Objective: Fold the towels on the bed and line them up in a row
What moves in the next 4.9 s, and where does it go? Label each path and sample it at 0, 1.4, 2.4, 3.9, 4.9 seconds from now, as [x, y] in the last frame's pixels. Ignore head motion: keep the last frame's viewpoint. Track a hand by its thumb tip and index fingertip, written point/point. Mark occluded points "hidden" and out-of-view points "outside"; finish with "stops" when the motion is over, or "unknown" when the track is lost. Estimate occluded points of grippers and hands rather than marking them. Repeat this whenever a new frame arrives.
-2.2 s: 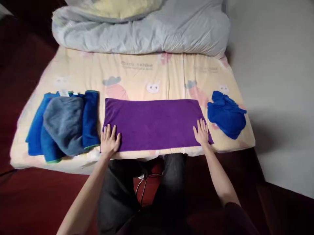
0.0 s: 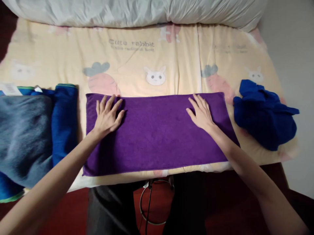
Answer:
left hand: [122, 110]/[118, 98] [87, 160]/[86, 147] [144, 108]/[141, 96] [171, 230]/[183, 216] [172, 186]/[170, 172]
right hand: [191, 108]/[192, 97] [218, 147]/[224, 133] [178, 109]/[179, 97] [219, 92]/[218, 86] [180, 94]/[177, 92]

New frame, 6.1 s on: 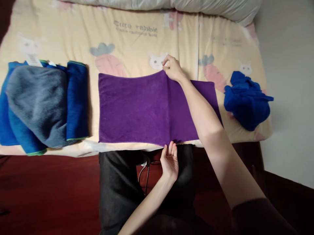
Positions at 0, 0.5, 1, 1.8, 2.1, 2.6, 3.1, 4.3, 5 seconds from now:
purple towel: [163, 108] [169, 112] [154, 99] hidden hidden [130, 93] [147, 117] [153, 114] [153, 114]
left hand: [167, 146]/[168, 144] [146, 169]/[148, 165] unknown
right hand: [159, 67]/[162, 65] [176, 16]/[186, 17] unknown

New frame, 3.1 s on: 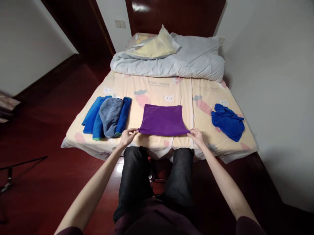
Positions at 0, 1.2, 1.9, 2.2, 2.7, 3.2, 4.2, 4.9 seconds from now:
left hand: [141, 131]/[138, 131] [146, 120]/[143, 121] [147, 106]/[146, 106] [153, 110]/[153, 107] [159, 124]/[159, 117] [150, 143]/[149, 134] [139, 143]/[144, 138] [139, 142]/[143, 137]
right hand: [186, 134]/[192, 131] [182, 125]/[186, 124] [182, 108]/[183, 108] [175, 110]/[175, 107] [165, 123]/[167, 116] [176, 140]/[178, 132] [183, 143]/[180, 138] [186, 142]/[181, 138]

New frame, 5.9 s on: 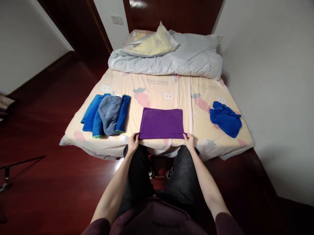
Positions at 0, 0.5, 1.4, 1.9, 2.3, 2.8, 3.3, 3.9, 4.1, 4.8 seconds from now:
left hand: [139, 134]/[140, 134] [139, 134]/[140, 134] [139, 133]/[139, 135] [140, 137]/[144, 135] [142, 141]/[146, 136] [139, 140]/[145, 134] [138, 140]/[142, 134] [140, 137]/[141, 134] [139, 135]/[139, 134] [139, 135]/[139, 135]
right hand: [184, 134]/[186, 139] [184, 134]/[184, 137] [183, 135]/[184, 137] [185, 136]/[183, 135] [183, 141]/[179, 136] [183, 140]/[180, 134] [185, 140]/[181, 135] [183, 140]/[180, 136] [183, 136]/[182, 137] [183, 136]/[183, 138]

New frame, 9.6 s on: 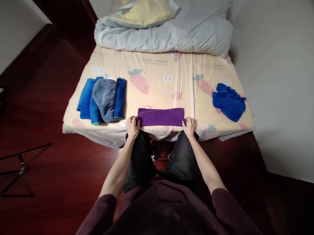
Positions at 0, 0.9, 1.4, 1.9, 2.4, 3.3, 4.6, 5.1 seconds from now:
purple towel: [161, 117] [161, 117] [161, 116] [160, 118] [160, 120] [160, 120] [162, 95] [123, 92]
left hand: [140, 120]/[139, 117] [146, 126]/[147, 117] [139, 126]/[144, 118] [139, 120]/[137, 117] [138, 117]/[137, 116] [151, 125]/[150, 125] [161, 85]/[159, 80] [121, 78]/[121, 71]
right hand: [184, 121]/[184, 118] [181, 127]/[178, 120] [184, 124]/[179, 119] [183, 121]/[183, 118] [183, 120]/[183, 119] [171, 120]/[171, 114] [160, 113]/[164, 101] [119, 104]/[127, 98]

